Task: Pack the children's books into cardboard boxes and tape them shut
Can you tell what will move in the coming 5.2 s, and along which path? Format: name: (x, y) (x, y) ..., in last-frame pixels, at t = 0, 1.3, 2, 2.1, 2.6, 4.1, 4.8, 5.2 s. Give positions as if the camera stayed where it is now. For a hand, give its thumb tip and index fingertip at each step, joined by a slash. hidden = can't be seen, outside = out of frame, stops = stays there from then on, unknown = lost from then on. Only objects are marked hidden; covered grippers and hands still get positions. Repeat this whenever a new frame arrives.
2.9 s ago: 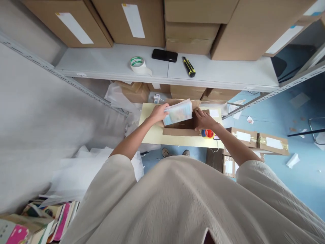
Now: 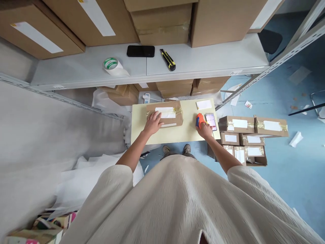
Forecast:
blue and orange tape dispenser: (201, 121) (166, 106) (175, 107) (177, 107) (173, 108) (167, 110) stops
left hand: (163, 123)/(162, 113) (164, 124)/(164, 115) (157, 109)/(158, 106) (160, 104)/(160, 103) unknown
right hand: (196, 125)/(198, 125) (172, 105)/(173, 106) (177, 116)/(182, 108) (179, 116)/(182, 108) (177, 116)/(179, 108) (171, 116)/(176, 107) (171, 115)/(176, 108) (174, 116)/(176, 109)

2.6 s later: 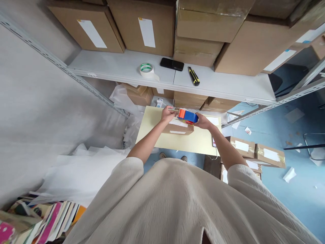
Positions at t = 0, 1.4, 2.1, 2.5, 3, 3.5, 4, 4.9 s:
blue and orange tape dispenser: (188, 117) (180, 117) (180, 117) (180, 116) (202, 119) (213, 121) (205, 122) (201, 125)
right hand: (190, 125)/(193, 118) (184, 123)/(190, 117) (184, 123)/(189, 117) (186, 124)/(189, 118) (208, 126)/(209, 121) (218, 128)/(217, 123) (211, 129)/(208, 123) (198, 131)/(200, 126)

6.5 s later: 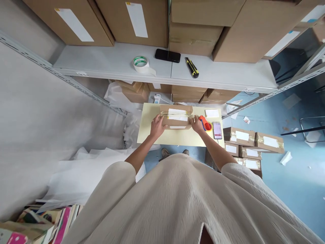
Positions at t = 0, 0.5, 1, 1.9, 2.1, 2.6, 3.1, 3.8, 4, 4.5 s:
blue and orange tape dispenser: (205, 123) (205, 123) (205, 123) (206, 122) (206, 122) (207, 121) (195, 108) (182, 108) (183, 109) (186, 109)
left hand: (165, 126)/(164, 117) (163, 117)/(161, 115) (171, 123)/(169, 112) (169, 122)/(168, 114) (172, 122)/(173, 115) (178, 123)/(180, 117) (175, 117)/(176, 114) (170, 103)/(172, 102) (174, 102)/(173, 102) (177, 107)/(175, 103)
right hand: (190, 118)/(193, 115) (190, 115)/(192, 112) (184, 121)/(187, 111) unknown

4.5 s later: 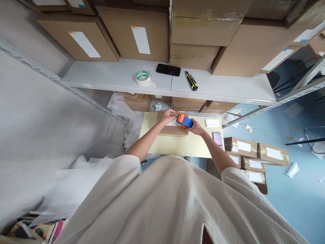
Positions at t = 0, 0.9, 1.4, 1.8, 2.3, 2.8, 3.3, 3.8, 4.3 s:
small cardboard box with white labels: (173, 124) (173, 124) (173, 124) (173, 122) (171, 122) (176, 121) (178, 123) (181, 125) (186, 125)
blue and orange tape dispenser: (185, 121) (208, 137) (204, 140) (200, 142) (199, 142) (201, 142) (202, 135) (205, 141) (206, 140)
left hand: (177, 118)/(175, 114) (191, 118)/(191, 114) (189, 124)/(191, 121) (187, 127)/(189, 126) (186, 127)/(188, 127) (184, 137)/(188, 130) (193, 126)/(192, 120) (193, 114)/(189, 110) (192, 145)/(198, 131)
right hand: (186, 129)/(189, 124) (201, 144)/(205, 141) unknown

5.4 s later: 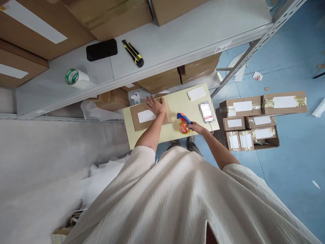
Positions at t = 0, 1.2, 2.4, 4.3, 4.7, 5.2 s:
small cardboard box with white labels: (150, 115) (154, 115) (147, 115) (149, 121) stops
blue and orange tape dispenser: (184, 123) hidden (182, 123) (178, 77) (172, 43) (169, 42)
left hand: (163, 98)/(154, 93) (165, 97)/(158, 92) (164, 105)/(154, 100) (158, 111)/(149, 104) (148, 118)/(146, 111) (134, 120)/(135, 113)

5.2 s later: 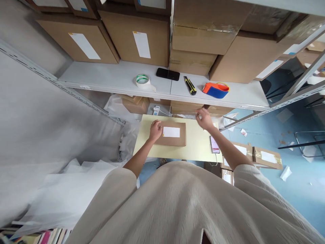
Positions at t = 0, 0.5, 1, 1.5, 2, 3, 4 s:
small cardboard box with white labels: (170, 134) (171, 133) (172, 126) (172, 126) (172, 127) (171, 124) (171, 124)
left hand: (160, 127)/(162, 121) (159, 127)/(158, 119) (156, 130)/(157, 127) (170, 132)/(172, 124) (171, 130)/(171, 124) (203, 134)/(204, 131) (204, 132)/(205, 130)
right hand: (195, 115)/(193, 112) (182, 126)/(186, 120) (186, 131)/(189, 126) (173, 132)/(175, 123) (180, 132)/(182, 123) (210, 131)/(208, 126) (212, 126)/(213, 120)

